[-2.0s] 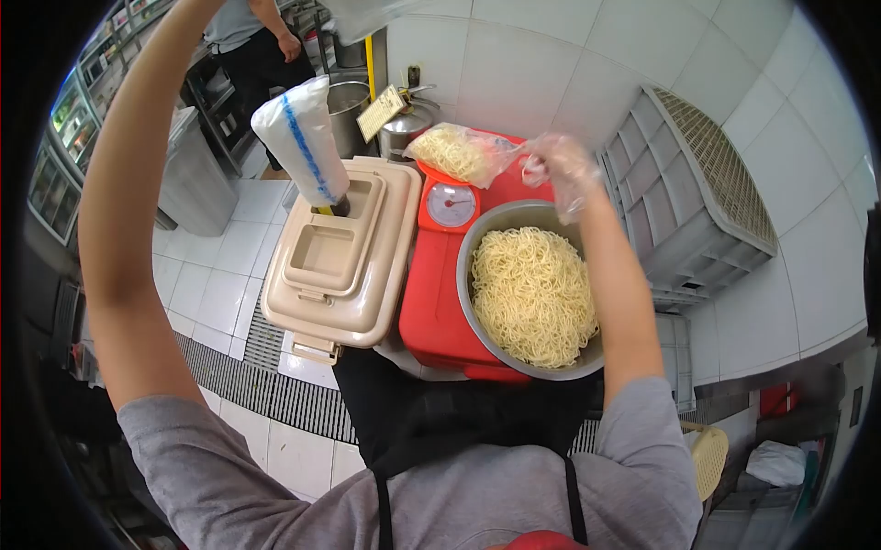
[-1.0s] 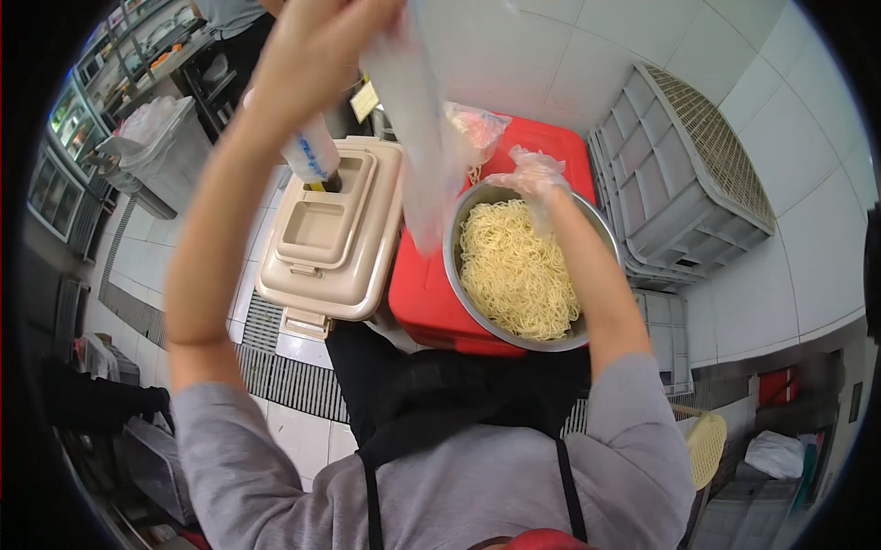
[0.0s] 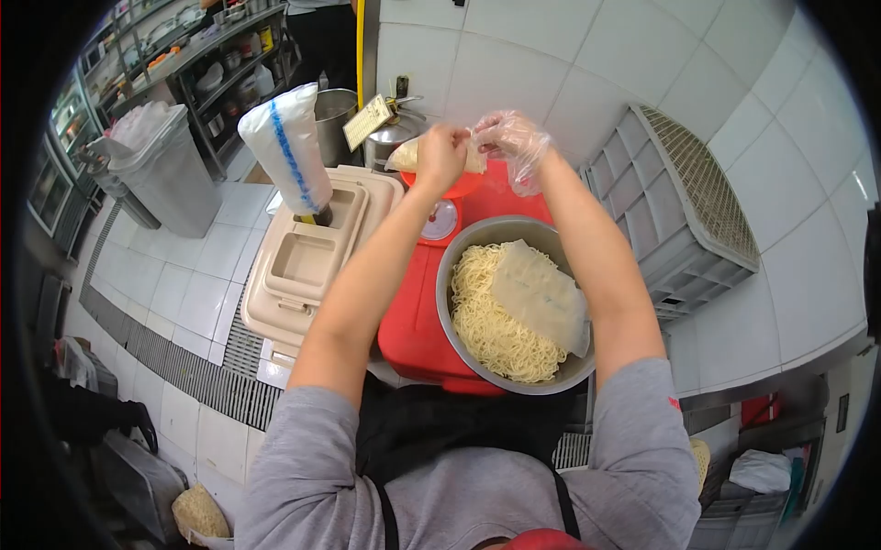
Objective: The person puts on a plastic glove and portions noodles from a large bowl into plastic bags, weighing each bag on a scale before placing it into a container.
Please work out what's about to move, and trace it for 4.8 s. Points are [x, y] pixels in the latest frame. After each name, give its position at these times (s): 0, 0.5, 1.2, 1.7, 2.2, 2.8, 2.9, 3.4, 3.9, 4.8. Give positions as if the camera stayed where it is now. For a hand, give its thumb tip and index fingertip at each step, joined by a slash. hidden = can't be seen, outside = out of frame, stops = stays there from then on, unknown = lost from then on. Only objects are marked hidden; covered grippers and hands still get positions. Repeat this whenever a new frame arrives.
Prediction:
clear plastic noodle bag: [420, 155] [407, 261] [377, 284] [396, 263] [412, 269] stops
clear plastic noodle bag: [540, 296] [540, 296] [540, 296] [540, 296] [552, 286] [499, 250] [521, 256] [475, 283] [407, 288] [398, 284]
handful of yellow noodles: hidden hidden hidden hidden hidden hidden [575, 298] [639, 232] [518, 281] [619, 203]
left hand: [459, 137]/[463, 128] [375, 198]/[374, 179] [352, 267]/[352, 238] [360, 248]/[349, 222] [496, 241]/[483, 237] [514, 264]/[513, 250] [498, 246]/[501, 234] [421, 277]/[406, 254] [375, 285]/[374, 268] [343, 304]/[349, 293]
right hand: [477, 135]/[477, 129] [414, 181]/[408, 172] [400, 247]/[416, 237] [543, 218]/[541, 220] [626, 304]/[621, 306] [556, 314]/[559, 297] [577, 297]/[580, 286] [699, 143]/[688, 128] [516, 276]/[522, 246] unknown

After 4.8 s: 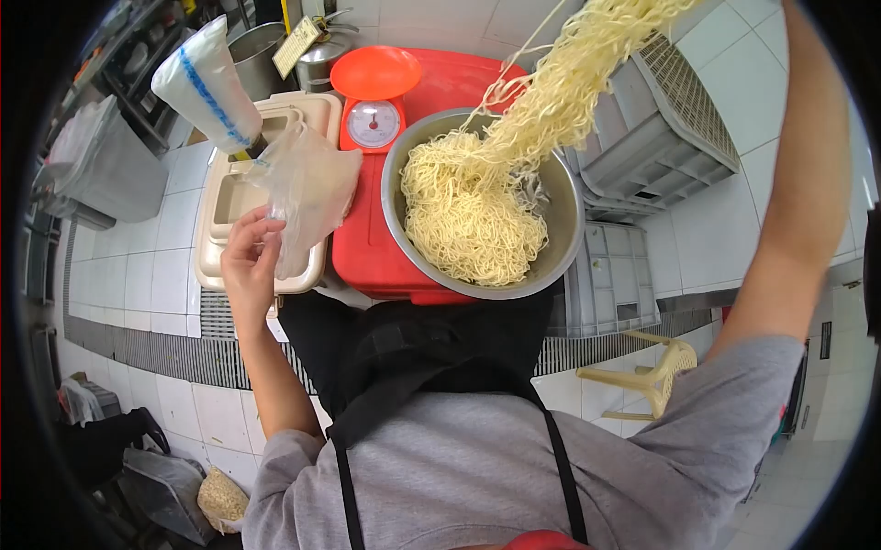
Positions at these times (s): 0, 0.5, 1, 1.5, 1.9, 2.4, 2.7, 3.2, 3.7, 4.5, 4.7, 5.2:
clear plastic noodle bag: [308, 186] [307, 160] [331, 164] [455, 96] [509, 117] [532, 125] [509, 157] [474, 151] [469, 176] [477, 184] [478, 189] [486, 180]
handful of yellow noodles: [578, 69] [640, 57] [524, 166] [537, 164] [514, 184] [506, 151] [488, 151] [470, 155] [457, 188] stops
left hand: [274, 232]/[279, 217] [285, 218]/[290, 189] [308, 198]/[307, 168] [416, 118]/[433, 92] [489, 166]/[515, 141] [461, 161]/[492, 120] [476, 157]/[494, 117] [474, 119]/[473, 71] [465, 138]/[476, 103] [489, 145]/[471, 151] [479, 154]/[455, 156] [446, 151]/[465, 116]

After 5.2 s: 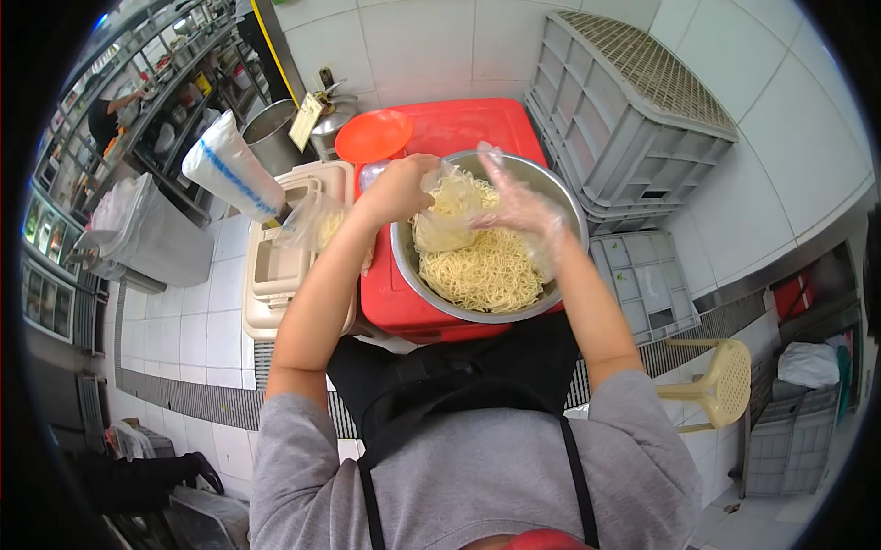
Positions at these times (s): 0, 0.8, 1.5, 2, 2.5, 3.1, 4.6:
clear plastic noodle bag: [452, 213] [443, 214] [439, 213] [438, 223] [432, 215] [356, 99] [363, 128]
handful of yellow noodles: [447, 227] [442, 231] [438, 232] [439, 235] [431, 233] [361, 102] [367, 129]
left hand: [425, 195]/[437, 162] [426, 198]/[425, 144] [428, 189]/[428, 144] [445, 181]/[449, 185] [405, 195]/[421, 158] [348, 96]/[369, 69] [351, 138]/[360, 126]
right hand: [475, 215]/[487, 155] outside [473, 210]/[471, 199] [573, 51]/[536, 42] [491, 149]/[515, 152] [479, 236]/[493, 200] [520, 156]/[521, 155]

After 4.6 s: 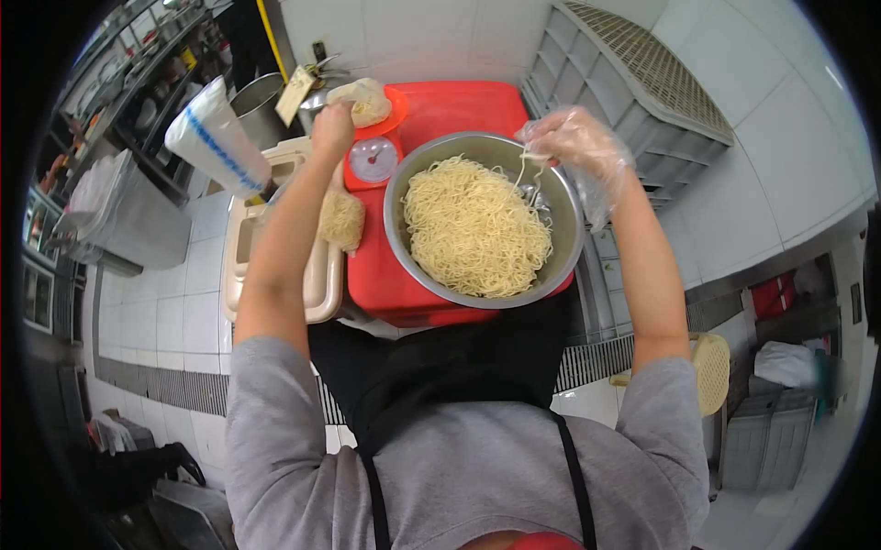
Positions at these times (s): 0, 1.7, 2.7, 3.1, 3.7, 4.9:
clear plastic noodle bag: [361, 102] [433, 197] [433, 157] [364, 67] [365, 103] [364, 87]
handful of yellow noodles: [365, 103] [433, 215] [431, 186] [361, 74] [356, 98] [363, 88]
left hand: [347, 112]/[356, 99] [415, 173]/[433, 140] [397, 120]/[422, 101] [361, 45]/[373, 17] [363, 152]/[368, 118] [348, 71]/[352, 60]
right hand: [531, 141]/[531, 139] outside [503, 139]/[499, 137] [490, 207]/[493, 210] [491, 211]/[491, 208] [486, 215]/[488, 215]

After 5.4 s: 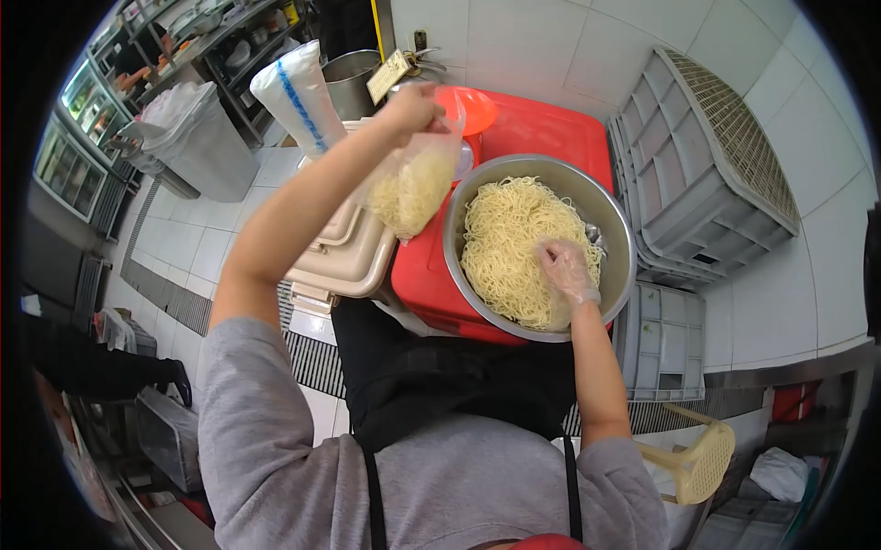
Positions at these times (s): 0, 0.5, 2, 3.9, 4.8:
clear plastic noodle bag: [420, 176] [431, 195] [437, 183] stops
handful of yellow noodles: [420, 188] [432, 206] [437, 193] stops
left hand: [442, 106]/[433, 82] [404, 178]/[399, 144] [275, 54]/[275, 51] unknown

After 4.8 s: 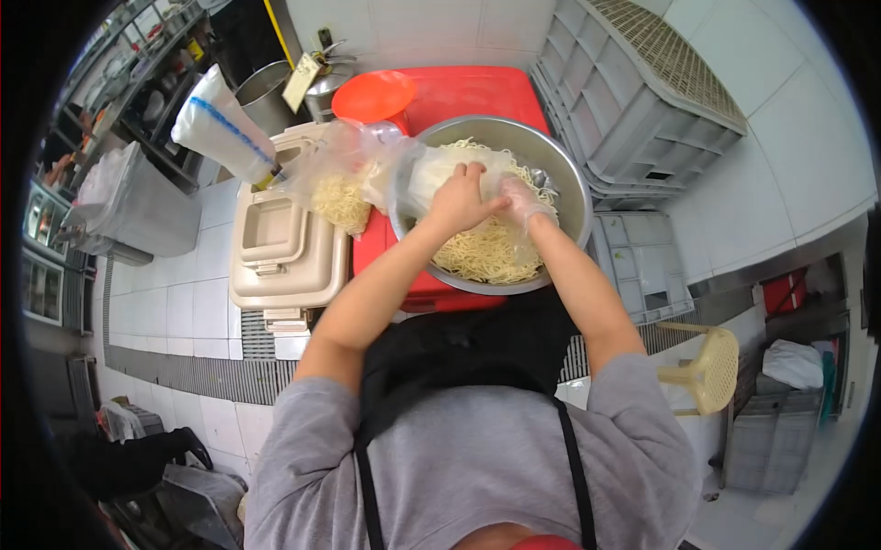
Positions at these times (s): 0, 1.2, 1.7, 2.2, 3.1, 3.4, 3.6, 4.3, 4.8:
clear plastic noodle bag: [438, 176] hidden [392, 121] [439, 115] [471, 147] [448, 200] [451, 175] [453, 184] [451, 209]
handful of yellow noodles: hidden hidden [541, 95] [485, 209] [462, 147] [446, 213] [448, 192] [448, 199] [436, 230]

